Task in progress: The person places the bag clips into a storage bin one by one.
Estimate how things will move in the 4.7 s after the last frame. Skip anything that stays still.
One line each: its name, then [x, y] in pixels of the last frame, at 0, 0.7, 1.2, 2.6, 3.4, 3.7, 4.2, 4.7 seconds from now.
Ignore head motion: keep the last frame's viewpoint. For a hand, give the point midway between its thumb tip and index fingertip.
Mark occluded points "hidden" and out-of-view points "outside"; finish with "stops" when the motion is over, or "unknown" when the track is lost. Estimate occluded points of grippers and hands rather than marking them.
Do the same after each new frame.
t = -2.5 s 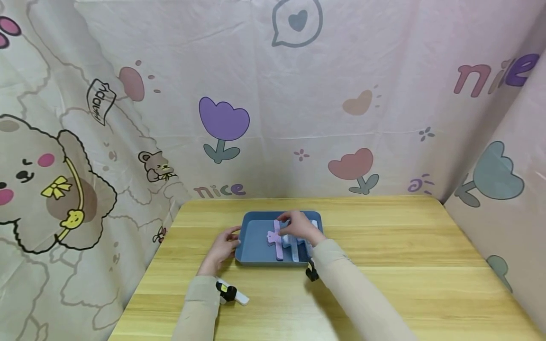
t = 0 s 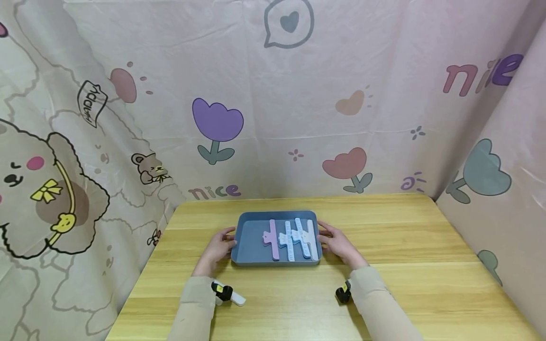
white bag clip: [227, 292] [227, 292] [227, 292] [223, 274] [214, 265] [212, 261] [223, 248] [240, 239]
left hand: [228, 237] [224, 246] [217, 272] [211, 282] [201, 269] [199, 263] [209, 249] [229, 238]

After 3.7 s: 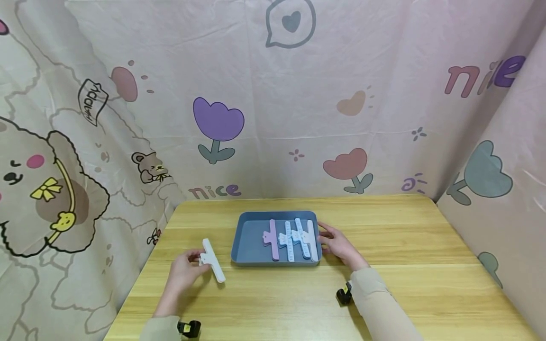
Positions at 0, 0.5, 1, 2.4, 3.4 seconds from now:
white bag clip: [212, 260] [223, 248] [240, 239] [256, 235] [264, 239]
left hand: [199, 263] [209, 249] [229, 238] [245, 233] [253, 238]

